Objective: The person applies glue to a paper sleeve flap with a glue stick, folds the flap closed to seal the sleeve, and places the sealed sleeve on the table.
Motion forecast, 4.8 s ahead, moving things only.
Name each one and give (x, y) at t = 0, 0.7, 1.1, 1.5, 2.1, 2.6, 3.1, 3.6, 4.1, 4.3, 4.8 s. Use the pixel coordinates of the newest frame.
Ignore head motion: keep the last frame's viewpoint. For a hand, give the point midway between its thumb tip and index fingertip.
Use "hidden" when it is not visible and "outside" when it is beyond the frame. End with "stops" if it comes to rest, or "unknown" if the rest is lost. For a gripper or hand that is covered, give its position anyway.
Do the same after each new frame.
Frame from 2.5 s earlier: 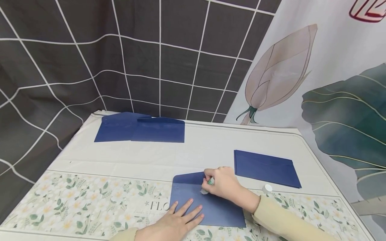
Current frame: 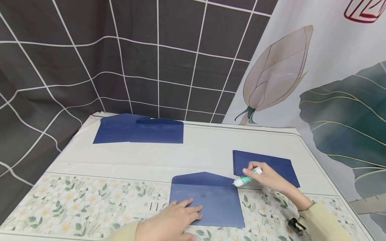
white and green glue stick: (247, 177) (226, 161) (217, 159) (216, 161) (212, 174) (210, 178) (209, 180) (210, 183) (212, 184) (216, 183) (220, 182)
left hand: (203, 229) (199, 193) (196, 190) (196, 190) (196, 199) (203, 207) (208, 209) (208, 211) (201, 211) unknown
right hand: (250, 176) (229, 162) (220, 160) (218, 162) (215, 176) (213, 180) (212, 182) (213, 186) (216, 186) (219, 185) (223, 185)

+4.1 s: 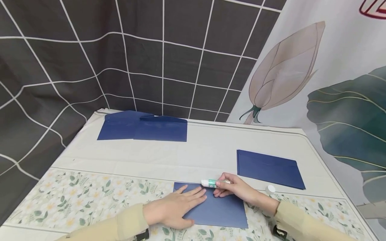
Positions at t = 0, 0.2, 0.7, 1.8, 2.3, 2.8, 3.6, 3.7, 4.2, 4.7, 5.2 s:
white and green glue stick: (215, 183) (219, 183) (224, 182) (222, 182) (217, 187) (218, 188) (223, 179) (223, 179) (230, 173) (242, 176) (238, 203)
blue paper sleeve: (210, 206) (210, 206) (209, 206) (209, 206) (210, 205) (210, 205) (209, 206) (209, 206) (209, 206) (210, 191) (225, 167)
right hand: (219, 186) (222, 185) (227, 185) (225, 184) (222, 188) (222, 190) (227, 180) (227, 179) (235, 172) (247, 179) (243, 203)

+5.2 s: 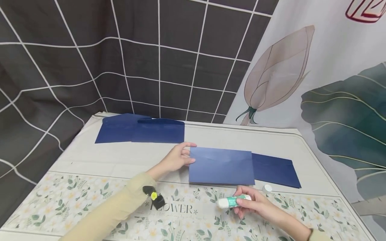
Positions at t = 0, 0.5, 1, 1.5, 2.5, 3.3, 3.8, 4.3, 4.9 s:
white and green glue stick: (235, 202) (231, 214) (232, 211) (233, 210) (232, 208) (235, 207) stops
blue paper sleeve: (221, 166) (250, 158) (261, 162) (266, 167) stops
blue paper sleeve: (159, 131) (159, 131) (159, 131) (159, 131) (159, 131) (159, 131) (159, 131) (161, 131) (173, 135)
left hand: (198, 154) (226, 145) (239, 149) (240, 152) (168, 121) (138, 121) (139, 123) (141, 120) (151, 118)
right hand: (239, 202) (236, 214) (238, 211) (238, 210) (238, 207) (240, 207) stops

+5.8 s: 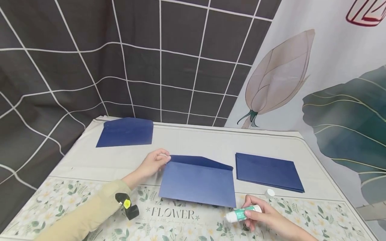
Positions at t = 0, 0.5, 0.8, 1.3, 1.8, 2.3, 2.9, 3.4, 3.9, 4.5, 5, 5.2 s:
white and green glue stick: (243, 214) (241, 214) (241, 214) (239, 209) (233, 195) (210, 187) (192, 178) (180, 178) (175, 178) hidden hidden hidden
blue paper sleeve: (198, 183) (205, 195) stops
left hand: (172, 158) (178, 171) (177, 173) (178, 173) (192, 205) (200, 227) (199, 227) (199, 228) (199, 227) (199, 229) stops
right hand: (249, 213) (248, 213) (247, 213) (245, 208) (237, 196) (212, 186) (191, 176) (180, 176) (175, 176) (176, 174) (184, 173) (188, 173)

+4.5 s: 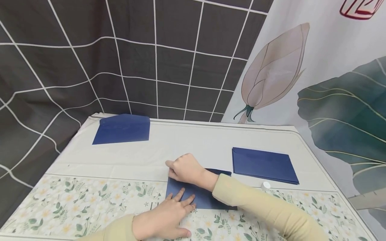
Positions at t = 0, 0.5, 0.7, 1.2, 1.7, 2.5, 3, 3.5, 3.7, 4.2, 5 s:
white and green glue stick: hidden hidden hidden hidden hidden (211, 174) (220, 174) (227, 175) (229, 176) (233, 176) (238, 171)
right hand: (174, 170) (181, 169) (185, 168) (193, 168) (200, 168) (214, 169) (224, 169) (233, 169) (235, 170) (239, 170) (240, 166)

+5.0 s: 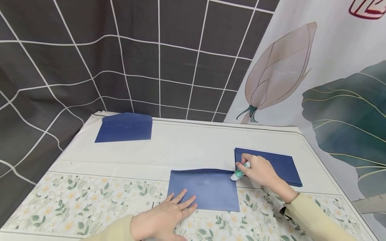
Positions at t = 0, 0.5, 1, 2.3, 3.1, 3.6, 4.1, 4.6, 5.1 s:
white and green glue stick: (240, 172) (246, 171) (229, 157) (206, 164) (205, 170) (206, 172) (212, 174) (220, 174) (220, 171)
left hand: (197, 225) (198, 222) (200, 191) (205, 191) (206, 200) (200, 200) (188, 198) (180, 196) (182, 191)
right hand: (243, 167) (248, 167) (232, 159) (209, 165) (208, 170) (209, 172) (215, 174) (223, 174) (223, 171)

